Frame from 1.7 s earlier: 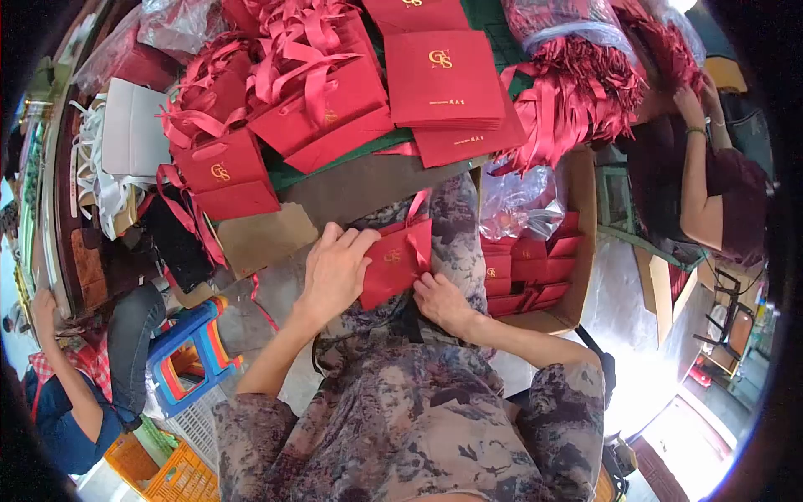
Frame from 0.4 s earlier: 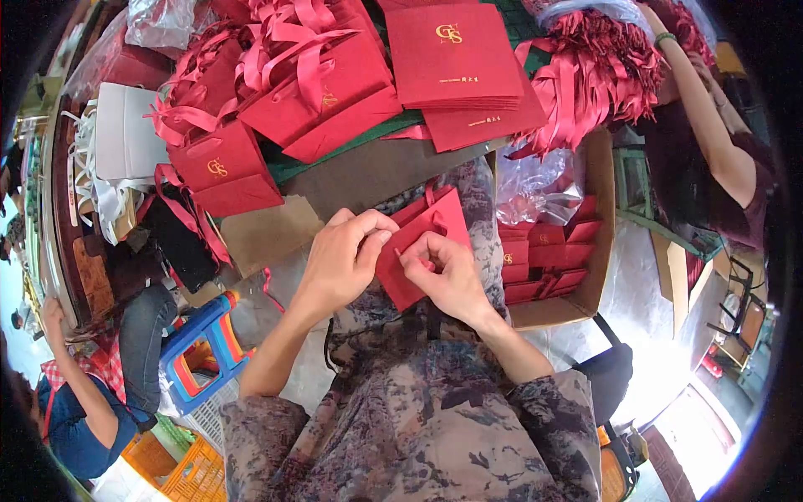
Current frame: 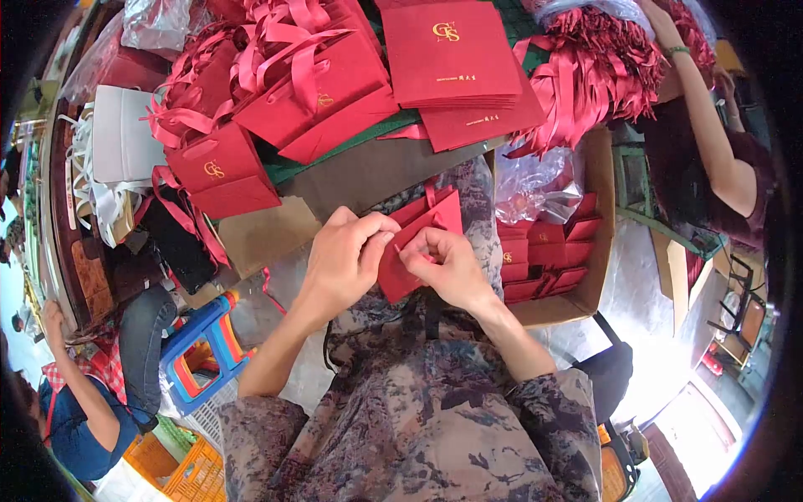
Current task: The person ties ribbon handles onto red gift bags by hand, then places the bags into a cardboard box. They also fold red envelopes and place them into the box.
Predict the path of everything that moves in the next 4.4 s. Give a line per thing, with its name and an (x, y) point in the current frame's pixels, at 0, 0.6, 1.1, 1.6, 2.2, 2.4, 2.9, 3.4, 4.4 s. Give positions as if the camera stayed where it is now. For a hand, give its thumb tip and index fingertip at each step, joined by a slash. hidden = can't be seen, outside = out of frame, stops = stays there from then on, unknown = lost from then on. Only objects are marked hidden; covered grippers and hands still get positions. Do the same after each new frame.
red gift bag with gold logo: (418, 245) (406, 239) (403, 231) (415, 239) (424, 268) (429, 276) (431, 268) (434, 267) (442, 249)
red satin ribbon: (429, 222) (424, 210) (415, 212) (441, 200) (448, 283) (452, 270) (466, 221) (465, 231) (468, 200)
left hand: (385, 235)/(393, 228) (384, 237)/(391, 231) (376, 236)/(390, 220) (398, 246)/(400, 228) (404, 272)/(414, 269) (415, 268)/(418, 266) (432, 232)/(411, 234) (432, 218)/(422, 219) (419, 256)/(407, 218)
right hand: (405, 258)/(406, 258) (397, 245)/(403, 243) (389, 234)/(398, 227) (437, 223)/(434, 211) (426, 260)/(418, 252) (426, 258)/(423, 252) (494, 183)/(489, 182) (471, 197)/(475, 193) (481, 183)/(470, 182)

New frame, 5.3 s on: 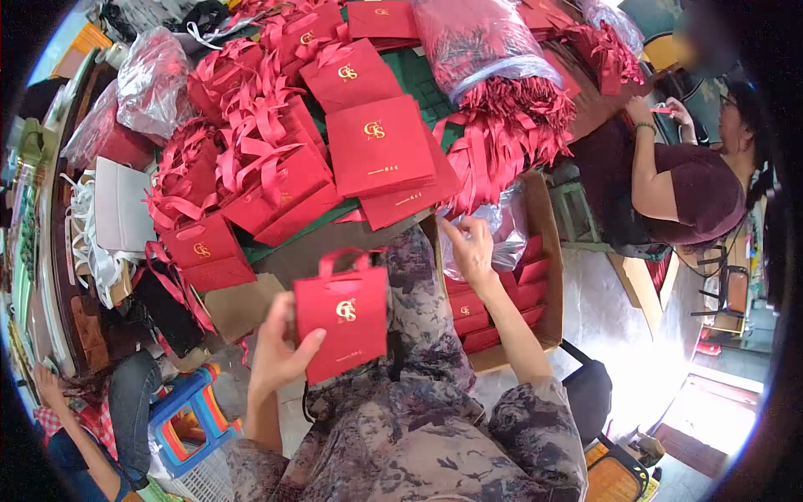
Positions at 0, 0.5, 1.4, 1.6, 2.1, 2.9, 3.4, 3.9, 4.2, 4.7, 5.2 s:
red gift bag with gold logo: (341, 321) (313, 301) (345, 287) (343, 289) (345, 291) (363, 294) (376, 302) (355, 299) (353, 304) (355, 302) (361, 304)
red satin ribbon: (344, 255) (287, 253) (317, 241) (319, 238) (318, 239) (311, 259) (318, 260) (298, 252) (334, 252) stops
red satin ribbon: hidden (439, 242) (402, 278) (404, 278) (401, 278) (343, 251) (369, 263) (367, 279) (378, 258) (379, 256) (383, 262)
left hand: (319, 336)/(309, 292) (323, 318)/(303, 265) (336, 275)/(332, 259) (331, 264)/(334, 255) (334, 268)/(340, 258) (365, 292)/(368, 286) (366, 292)/(370, 288) (351, 283)/(347, 273) (382, 332)/(371, 304) (353, 308)/(345, 307) (350, 297)/(346, 277)
right hand: (454, 236)/(440, 219) (422, 277)/(413, 271) (360, 275)/(364, 273) (363, 273)/(366, 273) (360, 270)/(364, 271) (368, 274)/(360, 269) (374, 238)/(372, 240) (416, 283)/(411, 272) (381, 292)/(384, 298) (392, 299)/(411, 267) (382, 291)/(384, 282)

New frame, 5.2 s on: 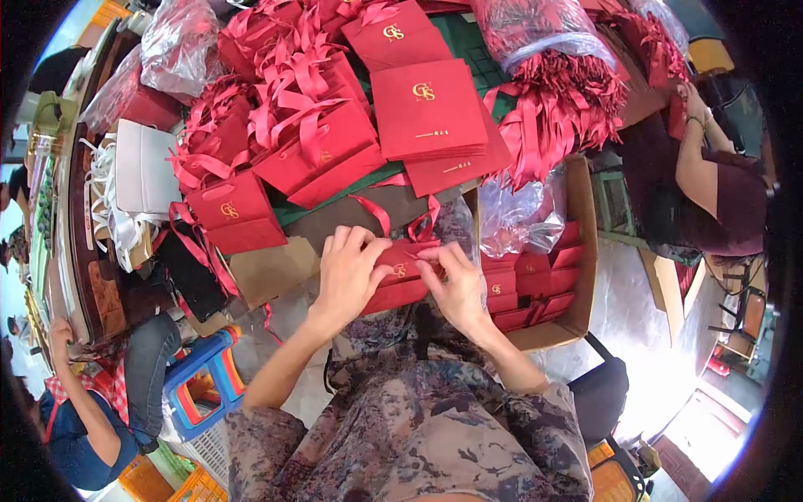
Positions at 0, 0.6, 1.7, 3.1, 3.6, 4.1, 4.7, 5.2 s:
red gift bag with gold logo: (399, 275) (396, 268) (393, 274) (397, 261) (390, 271) (387, 270) (384, 280) (392, 291)
red satin ribbon: (375, 212) (369, 212) (364, 214) (360, 215) (361, 218) (363, 218) (364, 228) (363, 239)
red satin ribbon: (425, 232) (419, 229) (414, 229) (413, 230) (407, 234) (409, 235) (406, 237) (396, 289)
left hand: (387, 267)/(385, 245) (373, 254)/(372, 250) (376, 250)/(377, 250) (386, 273)/(390, 269) (356, 264)/(355, 254) (366, 267)/(368, 264) (369, 280)/(367, 274) (374, 288)/(367, 281)
right hand: (421, 263)/(425, 254) (395, 271)/(402, 266) (392, 270)/(401, 269) (373, 267)/(379, 262) (375, 268)/(381, 266) (373, 268)/(381, 267) (396, 263)/(397, 255) (378, 255)/(383, 250)

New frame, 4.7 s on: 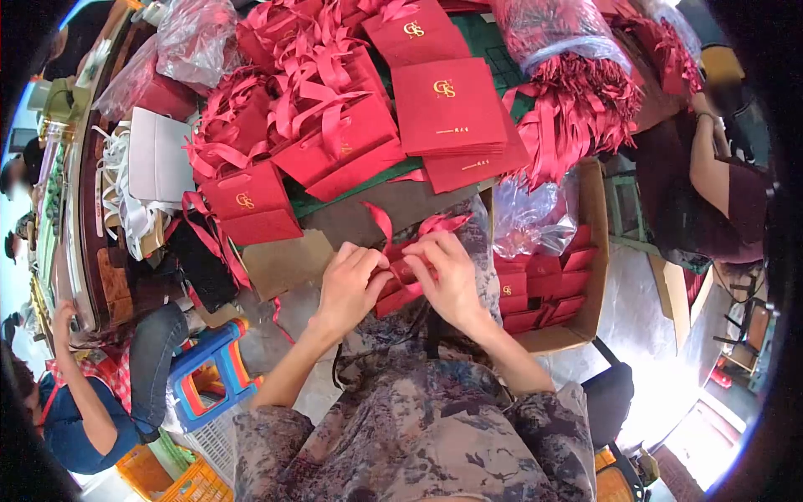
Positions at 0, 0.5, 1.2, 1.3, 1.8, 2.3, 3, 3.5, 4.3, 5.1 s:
red gift bag with gold logo: (400, 275) (406, 286) (409, 287) (407, 293) (401, 295) (403, 293) (406, 265) (416, 283) (438, 206) (427, 33)
red satin ribbon: (381, 222) (380, 233) (386, 236) (387, 235) (388, 233) (384, 231) (400, 207) (432, 210) (452, 123) outside
red satin ribbon: (424, 232) (411, 284) (412, 245) (412, 244) (428, 239) (424, 239) (405, 255) (413, 222) (423, 132) outside
left hand: (385, 275)/(383, 268) (389, 282)/(383, 276) (393, 266)/(397, 263) (399, 267)/(400, 262) (394, 260)/(396, 253) (398, 257)/(395, 250) (403, 277)/(369, 240) (394, 293)/(390, 267) (418, 229)/(422, 198) (435, 175)/(431, 128)
right hand: (413, 258)/(414, 250) (395, 249)/(400, 245) (419, 240)/(434, 238) (411, 248)/(430, 241) (413, 262)/(412, 253) (409, 258)/(417, 237) (413, 224)/(408, 220) (429, 172)/(426, 170) (518, 167)/(516, 162) (460, 13)/outside

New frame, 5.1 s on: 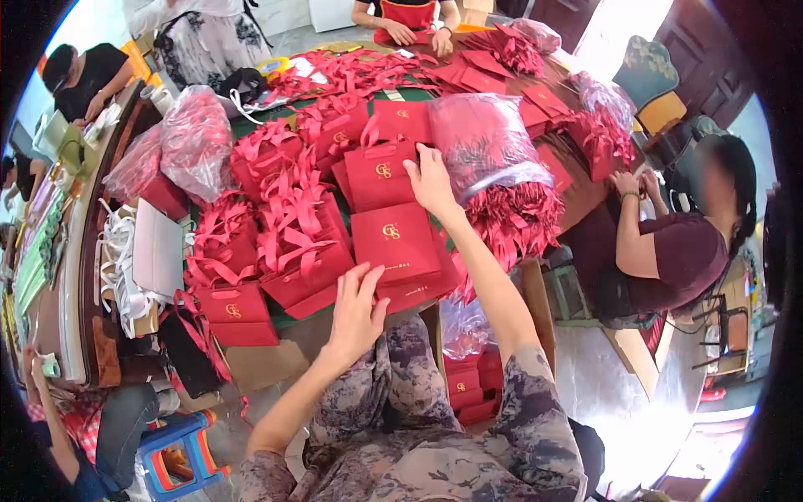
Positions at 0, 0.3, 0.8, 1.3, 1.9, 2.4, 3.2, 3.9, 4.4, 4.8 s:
red gift bag with gold logo: (394, 243) (394, 243) (396, 243) (421, 264) (356, 351) (357, 350) (365, 349) (363, 349) (359, 370) (359, 370)
red satin ribbon: hidden hidden hidden hidden hidden hidden hidden (451, 304) (375, 300) (362, 290)
left hand: (383, 302)/(380, 268) (389, 259)/(382, 224) (401, 234)/(382, 208) (414, 256)/(406, 240) (342, 335)/(338, 326) (353, 335)/(343, 321) (361, 334)/(347, 316) (359, 335)/(346, 317) (368, 334)/(359, 318) (337, 314)/(331, 303)
right hand: (408, 161)/(414, 145) (471, 255)/(469, 246) (476, 288)/(485, 283) (466, 294)/(470, 289) (471, 312)/(464, 306) (462, 330)/(453, 315) (442, 310)/(448, 302) (447, 322)/(453, 324) (383, 288)/(382, 290) (389, 272)/(398, 274)

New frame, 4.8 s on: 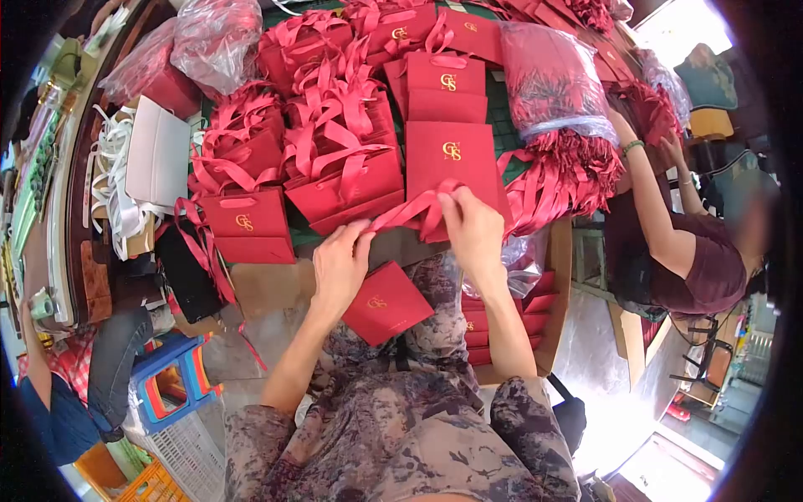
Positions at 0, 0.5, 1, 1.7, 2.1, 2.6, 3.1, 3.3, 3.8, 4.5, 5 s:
red satin ribbon: (408, 211) (416, 243) (422, 255) (413, 299) (415, 293) (400, 292) (394, 294) (411, 285) (428, 285) (411, 310) (435, 297)
left hand: (372, 236)/(366, 222) (396, 263)/(391, 252) (387, 257)/(386, 249) (379, 284)/(373, 278) (377, 293)/(368, 289) (373, 291)/(361, 290) (369, 298)/(364, 296) (370, 292)/(364, 289) (401, 299)/(394, 294) (408, 312)/(403, 307) (365, 305)/(352, 286)
right hand: (445, 196)/(453, 200) (434, 229)/(426, 242) (455, 270)/(462, 257) (468, 292)/(465, 287) (410, 270)/(416, 263) (393, 283)/(398, 279) (396, 278)/(401, 275) (420, 277)/(423, 276) (581, 205)/(584, 195) (406, 330)/(402, 303) (398, 310)/(398, 303)

